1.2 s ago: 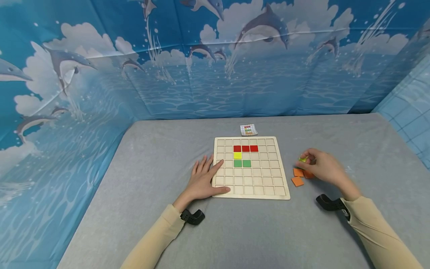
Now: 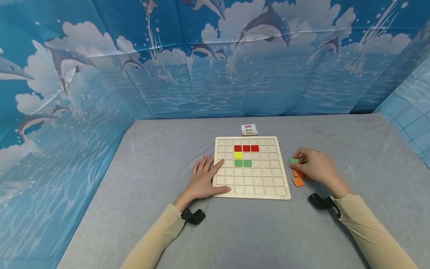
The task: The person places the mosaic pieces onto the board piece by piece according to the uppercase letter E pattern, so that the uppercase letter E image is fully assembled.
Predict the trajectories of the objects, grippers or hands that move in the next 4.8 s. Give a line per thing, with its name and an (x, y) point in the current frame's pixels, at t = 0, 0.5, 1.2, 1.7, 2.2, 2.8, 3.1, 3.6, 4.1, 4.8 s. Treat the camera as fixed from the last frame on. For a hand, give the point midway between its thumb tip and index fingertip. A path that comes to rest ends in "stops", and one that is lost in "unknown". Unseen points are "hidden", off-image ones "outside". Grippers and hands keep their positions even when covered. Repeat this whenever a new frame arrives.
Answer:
green square tile: (294, 161) (289, 160) (259, 162) stops
right hand: (298, 163) (293, 160) (268, 162) (265, 162) (265, 162) (266, 166) (276, 163) (304, 157) (311, 159) (307, 161)

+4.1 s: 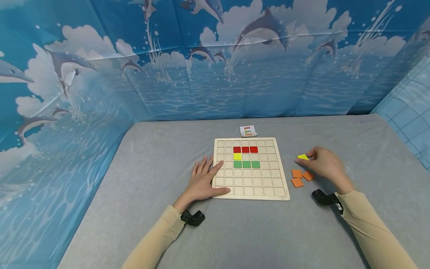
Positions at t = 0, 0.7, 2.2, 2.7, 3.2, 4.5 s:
yellow square tile: (303, 157) (298, 159) (239, 171) stops
right hand: (309, 160) (305, 162) (247, 171) (247, 171) (247, 171) (286, 169)

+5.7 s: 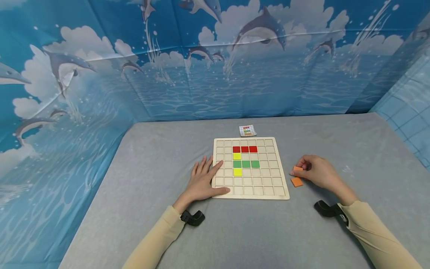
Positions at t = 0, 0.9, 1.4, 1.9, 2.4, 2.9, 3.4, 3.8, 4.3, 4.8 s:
orange square tile: (298, 170) (278, 169) (249, 178) (239, 181) stops
right hand: (301, 171) (281, 172) (256, 180) (246, 180) (245, 181) (246, 184) (254, 181) (281, 177) (300, 184) (299, 182)

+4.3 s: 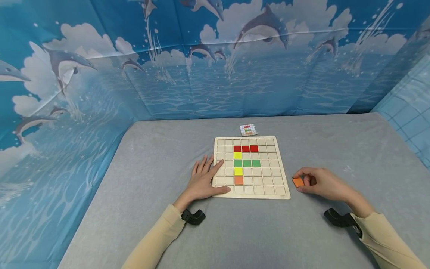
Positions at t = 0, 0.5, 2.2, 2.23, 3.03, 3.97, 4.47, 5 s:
orange square tile: (298, 182) (296, 180) (248, 180) stops
right hand: (301, 184) (301, 182) (256, 180) (256, 180) (258, 182) (307, 175) (316, 178) (310, 174)

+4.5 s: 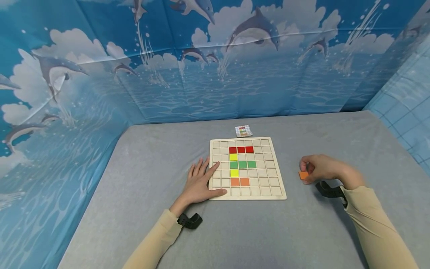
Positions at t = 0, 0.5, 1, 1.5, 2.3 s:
orange square tile: (304, 175) (299, 173) (285, 165) (256, 178) (254, 182)
right hand: (310, 177) (304, 174) (289, 167) (264, 178) (263, 182)

